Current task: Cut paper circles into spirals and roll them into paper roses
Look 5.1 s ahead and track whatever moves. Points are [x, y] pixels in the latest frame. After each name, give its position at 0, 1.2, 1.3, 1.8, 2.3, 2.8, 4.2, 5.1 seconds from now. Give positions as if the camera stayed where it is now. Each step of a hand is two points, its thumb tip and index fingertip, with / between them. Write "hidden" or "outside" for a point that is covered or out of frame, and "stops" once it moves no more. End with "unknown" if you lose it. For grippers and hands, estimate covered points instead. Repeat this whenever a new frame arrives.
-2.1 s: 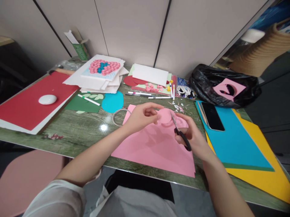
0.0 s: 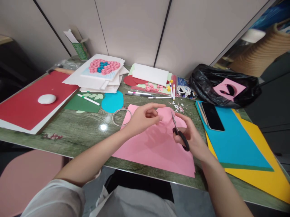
left hand: [162, 119]/[165, 107] [160, 116]/[164, 105] [160, 116]/[164, 105] [158, 113]/[161, 103] [162, 117]/[163, 104] [162, 121]/[167, 109] [158, 112]/[160, 104] [163, 121]/[168, 109]

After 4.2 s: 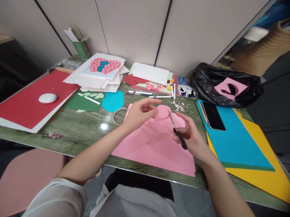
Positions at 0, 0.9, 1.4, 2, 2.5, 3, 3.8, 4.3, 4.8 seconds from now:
left hand: [159, 111]/[161, 103] [163, 120]/[168, 108] [161, 117]/[166, 106] [160, 114]/[164, 107] [163, 114]/[163, 105] [164, 119]/[166, 111] [163, 115]/[165, 106] [160, 113]/[163, 105] [163, 114]/[164, 106]

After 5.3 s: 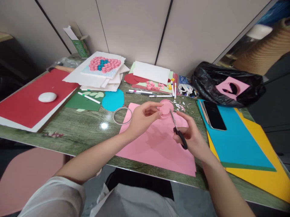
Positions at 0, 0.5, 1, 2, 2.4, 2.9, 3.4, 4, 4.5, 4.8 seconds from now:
pink paper spiral: [166, 109] [167, 112] [167, 112] [164, 113] [164, 113] [166, 113] [166, 112] [166, 112] [167, 114] [167, 115]
left hand: [162, 113]/[163, 107] [166, 118]/[168, 112] [164, 118]/[168, 110] [161, 112]/[163, 105] [164, 113]/[164, 107] [166, 116]/[164, 111] [165, 116]/[168, 111] [161, 114]/[168, 110] [160, 114]/[169, 114] [159, 115]/[170, 116]
right hand: [171, 135]/[176, 114] [172, 136]/[176, 113] [171, 135]/[176, 113] [171, 138]/[174, 115] [171, 137]/[175, 115] [170, 138]/[175, 114] [170, 138]/[174, 114] [170, 138]/[173, 115] [171, 140]/[172, 117] [172, 142]/[172, 119]

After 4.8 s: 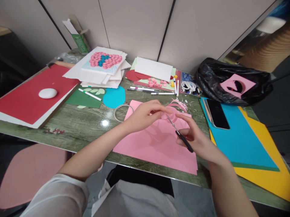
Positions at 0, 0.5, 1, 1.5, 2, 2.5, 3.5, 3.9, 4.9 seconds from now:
black-handled scissors: [179, 134] [179, 137] [205, 125] [205, 125] [216, 115] stops
pink paper spiral: [170, 113] [168, 121] [170, 113] [169, 109] [172, 112] [170, 109] [169, 114] stops
left hand: [162, 112]/[174, 114] [160, 119]/[170, 124] [163, 111]/[163, 109] [158, 106]/[157, 105] [162, 112]/[158, 108] [163, 113]/[160, 108] [166, 112]/[164, 116] [168, 115]/[166, 116] [165, 110]/[157, 111]
right hand: [174, 140]/[175, 117] [176, 142]/[172, 128] [196, 136]/[189, 123] [200, 131]/[201, 126] [191, 118]/[191, 113] [173, 117]/[171, 116] [172, 118]/[171, 116] [175, 116]/[177, 111] [175, 117]/[178, 112]

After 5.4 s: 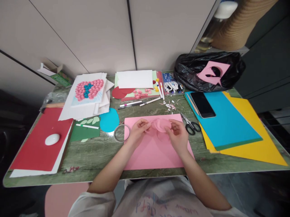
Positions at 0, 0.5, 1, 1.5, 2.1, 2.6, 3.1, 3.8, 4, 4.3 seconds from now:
pink paper spiral: [159, 126] [156, 129] [160, 129] [162, 128] [157, 130] [153, 128] [151, 127] [148, 122] [144, 119] [140, 117]
left hand: [151, 124]/[148, 124] [157, 131]/[153, 130] [157, 131]/[160, 133] [161, 134]/[163, 136] [153, 127]/[153, 127] [151, 126]/[149, 129] [149, 126]/[148, 129] [148, 123]/[147, 123] [144, 119]/[145, 119] [139, 118]/[142, 117]
right hand: [166, 127]/[168, 121] [159, 133]/[156, 128] [164, 128]/[164, 121] [165, 127]/[169, 118] [161, 130]/[161, 119] [166, 126]/[166, 123] [168, 126]/[167, 125] [159, 134]/[154, 136] [163, 131]/[158, 134] [161, 133]/[158, 136]

